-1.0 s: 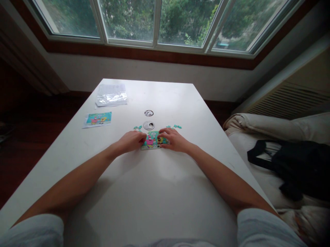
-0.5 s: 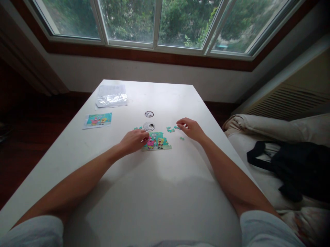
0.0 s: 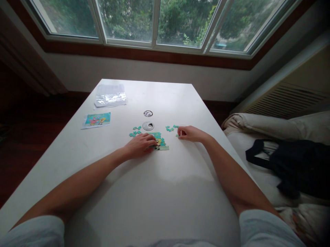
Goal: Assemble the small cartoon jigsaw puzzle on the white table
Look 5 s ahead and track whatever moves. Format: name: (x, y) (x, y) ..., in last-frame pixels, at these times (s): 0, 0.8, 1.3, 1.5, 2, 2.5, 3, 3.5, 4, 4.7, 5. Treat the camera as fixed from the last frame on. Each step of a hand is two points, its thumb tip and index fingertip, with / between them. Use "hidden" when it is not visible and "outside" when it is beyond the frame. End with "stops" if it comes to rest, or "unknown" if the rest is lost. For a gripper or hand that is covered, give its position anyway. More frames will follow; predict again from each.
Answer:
partly assembled cartoon jigsaw puzzle: (154, 141) (154, 141) (154, 141) (154, 141) (154, 141) (154, 141) (154, 141) (154, 141) (152, 140) (147, 140) (147, 139)
small teal jigsaw piece: (177, 136) (169, 136) (169, 136) (169, 136) (169, 136) (169, 136) (169, 136) hidden hidden hidden hidden
small teal jigsaw piece: (176, 126) (173, 128) (172, 128) (172, 129) (171, 130) (171, 131) (171, 131) hidden hidden hidden hidden
left hand: (153, 150)/(158, 146) (153, 148)/(158, 145) (153, 148)/(158, 145) (153, 148)/(158, 145) (154, 148)/(158, 145) (154, 148)/(158, 145) (153, 148)/(158, 145) (155, 150)/(160, 145) (153, 147)/(159, 144) (150, 140)/(152, 141) (150, 140)/(152, 141)
right hand: (180, 138)/(180, 137) (177, 130)/(174, 129) (173, 131)/(174, 130) (172, 132)/(173, 130) (173, 132)/(170, 130) (172, 132)/(171, 130) (171, 133)/(171, 131) (168, 134)/(169, 134) (167, 137)/(166, 136) (160, 132)/(158, 131) (154, 129)/(152, 127)

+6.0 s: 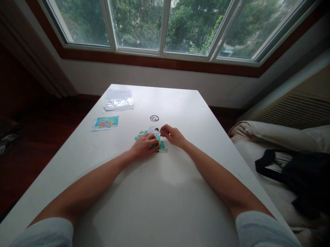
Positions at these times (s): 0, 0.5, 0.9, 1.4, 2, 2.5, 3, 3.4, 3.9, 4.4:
small teal jigsaw piece: (161, 132) (167, 136) (172, 140) (170, 143) (170, 146) (170, 145) (170, 147) (172, 151) stops
left hand: (157, 147)/(158, 145) (160, 151)/(164, 146) (158, 152)/(164, 147) (156, 151)/(161, 146) (155, 152)/(161, 144) (154, 151)/(160, 145) (154, 151)/(160, 145) (155, 152)/(161, 146) stops
right hand: (162, 133)/(160, 131) (168, 136)/(165, 136) (169, 137)/(169, 136) (168, 141)/(165, 141) (168, 145)/(167, 144) (167, 144)/(167, 145) (167, 145)/(167, 144) (173, 137)/(171, 137) (173, 135)/(170, 133) (170, 137)/(168, 135)

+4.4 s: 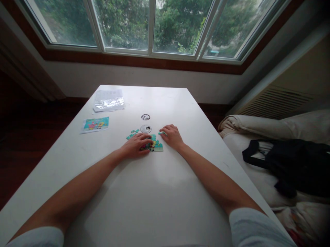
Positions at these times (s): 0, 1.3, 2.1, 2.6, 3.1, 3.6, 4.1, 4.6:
left hand: (149, 151)/(154, 144) (148, 150)/(153, 143) (148, 149)/(154, 145) (148, 149)/(154, 145) (130, 130)/(134, 129) (129, 134)/(130, 134) (130, 134)/(135, 134) (131, 133)/(135, 132)
right hand: (161, 134)/(160, 133) (162, 134)/(160, 134) (170, 129)/(168, 129) (162, 136)/(161, 135) (165, 131)/(163, 131) stops

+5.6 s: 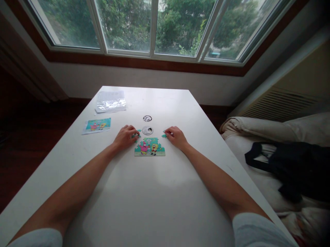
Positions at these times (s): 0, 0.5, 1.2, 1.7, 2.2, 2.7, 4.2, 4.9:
small teal jigsaw piece: hidden hidden (134, 135) (136, 135) (136, 136) (136, 137) (153, 140) (154, 140)
left hand: (138, 136)/(139, 135) (133, 133)/(138, 133) (134, 137)/(135, 136) (133, 136)/(137, 136) (136, 138)/(135, 138) (136, 138)/(136, 138) (153, 142)/(150, 141) (154, 141)/(151, 140)
right hand: (166, 133)/(165, 134) (166, 133)/(165, 134) (166, 133)/(165, 134) (166, 134)/(165, 134) (166, 134)/(165, 134) (166, 134)/(165, 135) (154, 141)/(155, 143) (156, 141)/(156, 143)

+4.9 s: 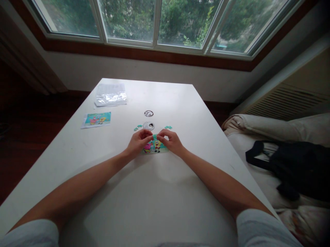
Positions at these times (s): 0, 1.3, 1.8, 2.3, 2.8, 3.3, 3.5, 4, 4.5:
small teal jigsaw piece: (155, 137) (162, 137) (161, 137) (161, 137) (160, 137) (161, 139) hidden hidden hidden
left hand: (155, 137)/(152, 136) (153, 148)/(159, 144) (154, 148)/(160, 142) (154, 147)/(159, 142) (154, 147)/(160, 142) (155, 148)/(162, 140) (159, 149)/(164, 141) (159, 149)/(165, 140) (156, 148)/(162, 141)
right hand: (157, 137)/(158, 139) (163, 136)/(163, 137) (162, 137)/(162, 138) (163, 136)/(162, 138) (162, 136)/(161, 137) (173, 125)/(172, 125) (177, 124)/(176, 124) (172, 127)/(171, 129) (165, 134)/(165, 133)

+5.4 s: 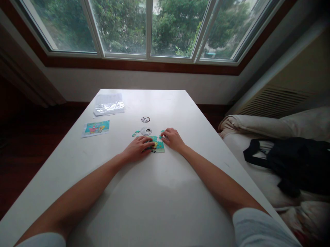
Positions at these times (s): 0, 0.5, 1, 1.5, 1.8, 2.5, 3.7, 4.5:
left hand: (151, 150)/(156, 145) (151, 150)/(156, 145) (151, 150)/(156, 145) (151, 150)/(156, 145) (151, 150)/(156, 145) (152, 151)/(156, 147) (138, 138)/(137, 138) (139, 139)/(139, 138)
right hand: (162, 138)/(161, 137) (162, 136)/(159, 133) (161, 138)/(161, 138) (161, 139)/(161, 139) (162, 139)/(162, 140) (169, 131)/(167, 130) stops

